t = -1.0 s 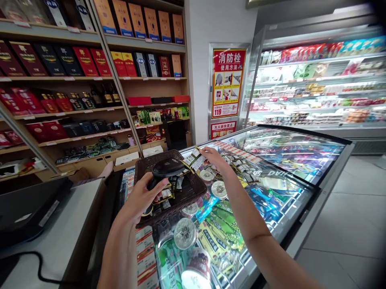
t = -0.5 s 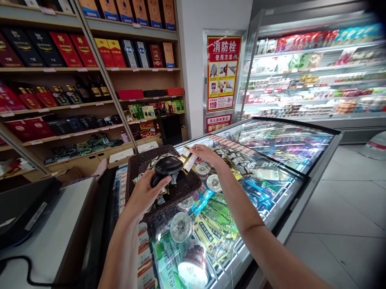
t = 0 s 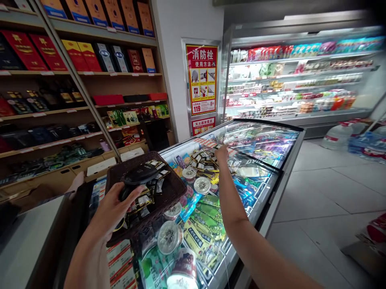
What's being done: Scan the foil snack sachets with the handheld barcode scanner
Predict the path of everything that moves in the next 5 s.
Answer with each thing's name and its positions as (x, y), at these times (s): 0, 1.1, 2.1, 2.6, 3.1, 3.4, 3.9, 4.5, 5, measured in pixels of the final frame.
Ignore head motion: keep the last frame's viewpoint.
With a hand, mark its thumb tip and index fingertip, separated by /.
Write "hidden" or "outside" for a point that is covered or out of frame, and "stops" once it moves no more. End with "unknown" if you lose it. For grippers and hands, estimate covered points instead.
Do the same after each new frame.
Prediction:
black handheld barcode scanner: (139, 176) (118, 183) (150, 178) (134, 178) (100, 189) (104, 189) (155, 174) (157, 176) (114, 184)
gold-edged foil sachet strip: hidden (158, 177) (195, 153) hidden hidden hidden hidden hidden hidden
gold-edged foil sachet strip: hidden hidden hidden hidden hidden (137, 210) (181, 160) (188, 162) hidden
left hand: (143, 186)/(136, 193) (125, 190)/(121, 199) (153, 189)/(148, 192) (138, 190)/(133, 194) (110, 195)/(103, 205) (113, 195)/(108, 203) (158, 184)/(155, 186) (161, 186)/(157, 189) (122, 191)/(115, 201)
right hand: (217, 151)/(226, 146) (162, 172)/(163, 172) (195, 149)/(194, 149) (216, 155)/(218, 151) (158, 172)/(163, 176) (140, 201)/(142, 205) (186, 156)/(185, 158) (191, 157)/(190, 160) (184, 163)/(186, 163)

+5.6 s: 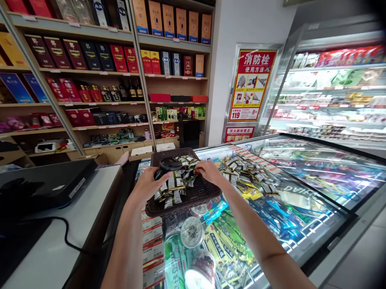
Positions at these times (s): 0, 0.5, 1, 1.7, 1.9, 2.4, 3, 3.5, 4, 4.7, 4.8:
black handheld barcode scanner: (168, 165) (195, 164) (196, 166) (161, 159) (158, 160) (167, 163) (182, 164) (199, 169) (199, 169) (172, 162) (169, 162)
gold-edged foil sachet strip: (190, 174) (215, 164) (230, 171) (230, 180) hidden hidden hidden hidden hidden hidden hidden
gold-edged foil sachet strip: hidden hidden hidden hidden hidden (192, 167) (217, 165) (225, 170) (231, 169) hidden hidden
left hand: (174, 172)/(167, 178) (198, 174)/(189, 178) (199, 175)/(189, 180) (168, 166)/(158, 172) (165, 166)/(156, 172) (172, 169)/(165, 177) (187, 173)/(177, 178) (202, 177)/(193, 183) (202, 178)/(193, 183) (177, 173)/(166, 178) (174, 172)/(164, 177)
right hand: (200, 170)/(195, 172) (226, 160)/(222, 161) (236, 161)/(232, 162) (231, 162)/(226, 161) (201, 171)/(200, 166) (198, 168)/(196, 168) (221, 157)/(220, 158) (233, 166)/(236, 166) (239, 164)/(240, 165) unknown

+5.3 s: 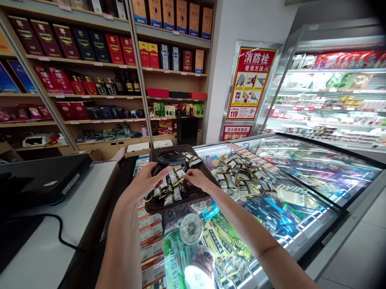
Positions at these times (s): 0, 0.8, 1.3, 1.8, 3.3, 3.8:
black handheld barcode scanner: (169, 160) (203, 164) (205, 164) (183, 158) (192, 161) (208, 165)
gold-edged foil sachet strip: (177, 176) (226, 164) (233, 162) hidden hidden hidden
gold-edged foil sachet strip: hidden hidden hidden hidden (217, 169) (227, 169)
left hand: (174, 167)/(164, 175) (206, 174)/(196, 177) (208, 174)/(198, 177) (188, 167)/(176, 173) (196, 170)/(184, 177) (212, 174)/(200, 179)
right hand: (183, 175)/(187, 179) (225, 152)/(224, 149) (236, 150)/(234, 148) unknown

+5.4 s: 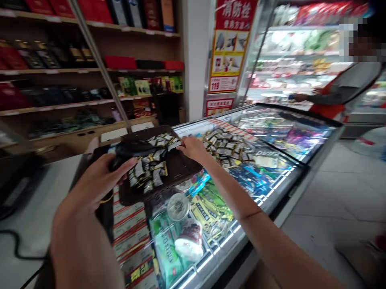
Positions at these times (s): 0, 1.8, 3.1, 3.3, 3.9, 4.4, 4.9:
black handheld barcode scanner: hidden (185, 178) (146, 222) (132, 220) (144, 244) (187, 268) (204, 279)
gold-edged foil sachet strip: hidden hidden hidden hidden (174, 183) (225, 216) (236, 248)

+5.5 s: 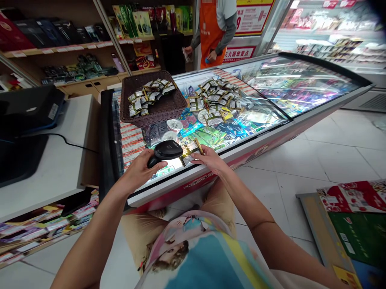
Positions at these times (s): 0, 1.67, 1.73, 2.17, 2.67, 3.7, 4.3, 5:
black handheld barcode scanner: (166, 151) (120, 147) (123, 147) (158, 143) (163, 143) (122, 130) (112, 137) (161, 150)
gold-edged foil sachet strip: hidden (148, 115) (157, 123) (188, 140) (191, 144) (194, 105) hidden hidden
gold-edged foil sachet strip: hidden hidden hidden hidden hidden (134, 108) (138, 106) (189, 145)
left hand: (167, 161)/(159, 163) (123, 156)/(118, 161) (127, 157)/(122, 161) (158, 153)/(157, 152) (164, 151)/(160, 152) (128, 139)/(120, 144) (116, 145)/(111, 153) (164, 160)/(156, 163)
right hand: (190, 155)/(193, 152) (145, 111)/(152, 111) (155, 120)/(162, 121) (191, 140)/(192, 139) (192, 144)/(192, 142) (191, 107)/(192, 103) (142, 101)/(143, 99) (192, 133)/(193, 134)

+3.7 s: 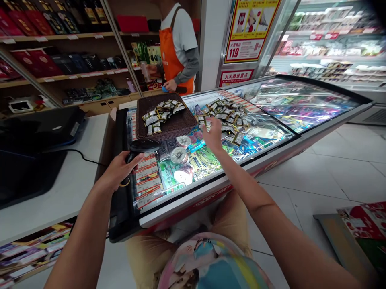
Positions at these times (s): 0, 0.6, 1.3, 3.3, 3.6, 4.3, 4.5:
black handheld barcode scanner: (142, 147) (133, 154) (179, 167) hidden hidden hidden (177, 173)
gold-edged foil sachet strip: (154, 128) (155, 124) (206, 162) (234, 147) stops
gold-edged foil sachet strip: hidden hidden (154, 118) (154, 118) (150, 117) (179, 133) (203, 159)
left hand: (148, 155)/(138, 161) (137, 162)/(130, 169) (182, 177)/(173, 180) unknown
right hand: (203, 125)/(204, 121) (158, 120)/(158, 118) (206, 150)/(206, 150) (202, 127)/(201, 124) (161, 119)/(161, 118) (184, 129)/(191, 134) (208, 154)/(213, 160)

